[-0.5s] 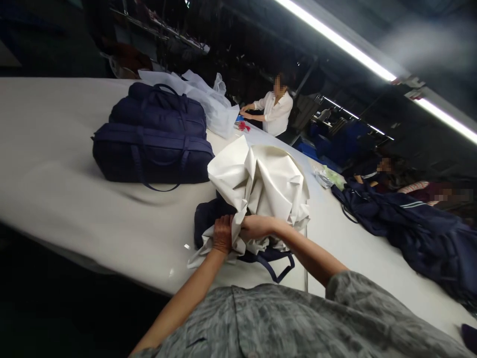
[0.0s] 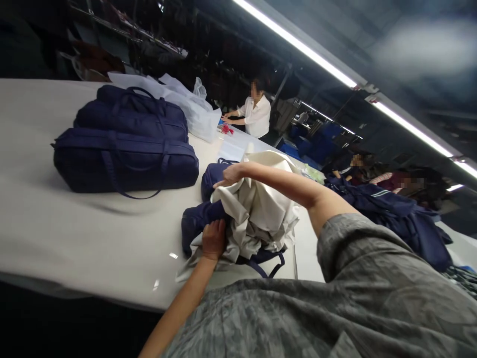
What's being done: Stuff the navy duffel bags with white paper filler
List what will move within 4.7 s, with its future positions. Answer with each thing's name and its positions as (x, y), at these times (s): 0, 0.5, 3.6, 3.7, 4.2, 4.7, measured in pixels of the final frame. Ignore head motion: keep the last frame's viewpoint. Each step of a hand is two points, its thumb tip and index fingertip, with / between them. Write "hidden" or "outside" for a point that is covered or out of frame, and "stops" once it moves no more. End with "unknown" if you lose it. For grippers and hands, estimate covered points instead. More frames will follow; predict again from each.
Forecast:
open navy duffel bag: (224, 237) (225, 229) (223, 222) (223, 222) (223, 223) (229, 219)
crumpled white filler paper: (253, 209) (261, 213) (237, 194) (237, 194) (246, 194) (246, 186)
left hand: (220, 228)/(223, 223) (224, 210)/(223, 197) (191, 198)/(191, 200) (192, 198)/(191, 200) (198, 198)/(195, 205) (200, 206)/(203, 204)
right hand: (217, 191)/(231, 186) (261, 224)/(250, 204) unknown

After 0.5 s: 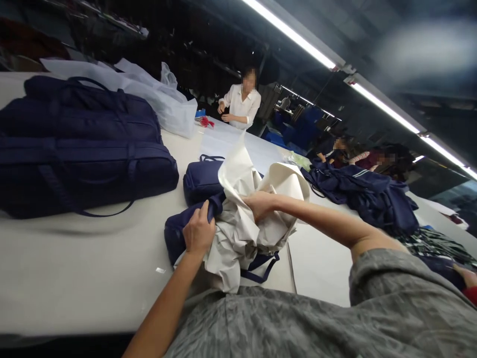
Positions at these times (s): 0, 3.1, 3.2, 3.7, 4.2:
open navy duffel bag: (212, 237) (210, 228) (211, 229) (211, 230) (216, 225)
crumpled white filler paper: (250, 214) (221, 197) (221, 197) (232, 195) (231, 185)
left hand: (210, 217)/(206, 202) (169, 208)/(170, 210) (170, 208)/(170, 210) (177, 208)/(175, 215) (180, 216)/(184, 214)

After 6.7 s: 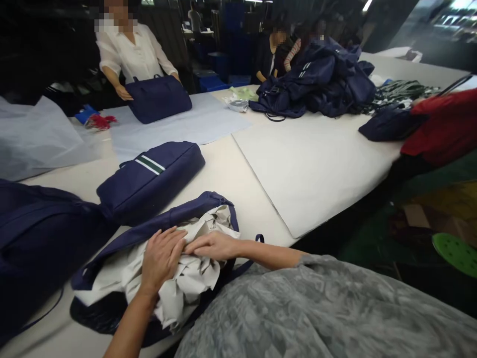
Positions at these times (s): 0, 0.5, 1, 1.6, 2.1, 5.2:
open navy duffel bag: (157, 266) (162, 258) (158, 262) (165, 267) (169, 269) (160, 267)
crumpled white filler paper: (170, 271) (170, 264) (156, 268) (171, 265) (168, 265) hidden
left hand: (183, 242)/(189, 234) (211, 238)/(223, 217) (223, 234)/(231, 224) (179, 249)/(168, 235) (198, 270)/(190, 256) unknown
right hand: (199, 250)/(192, 255) (232, 231)/(231, 205) (226, 217)/(228, 215) (180, 220)/(165, 217) (147, 216)/(151, 218) (96, 153)/(77, 151)

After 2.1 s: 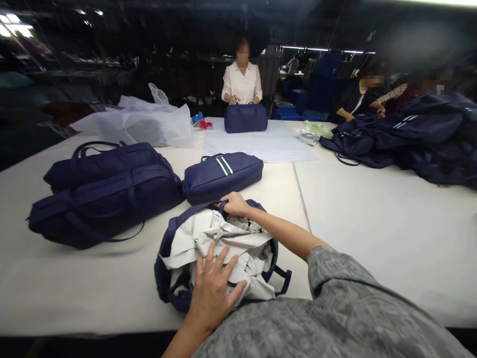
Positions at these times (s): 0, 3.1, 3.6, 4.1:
open navy duffel bag: (216, 257) (218, 251) (219, 233) (238, 232)
crumpled white filler paper: (220, 254) hidden (221, 228) (242, 229)
right hand: (216, 203)/(216, 205) (219, 149)/(211, 144) (219, 244)/(206, 235) (265, 233)/(261, 225)

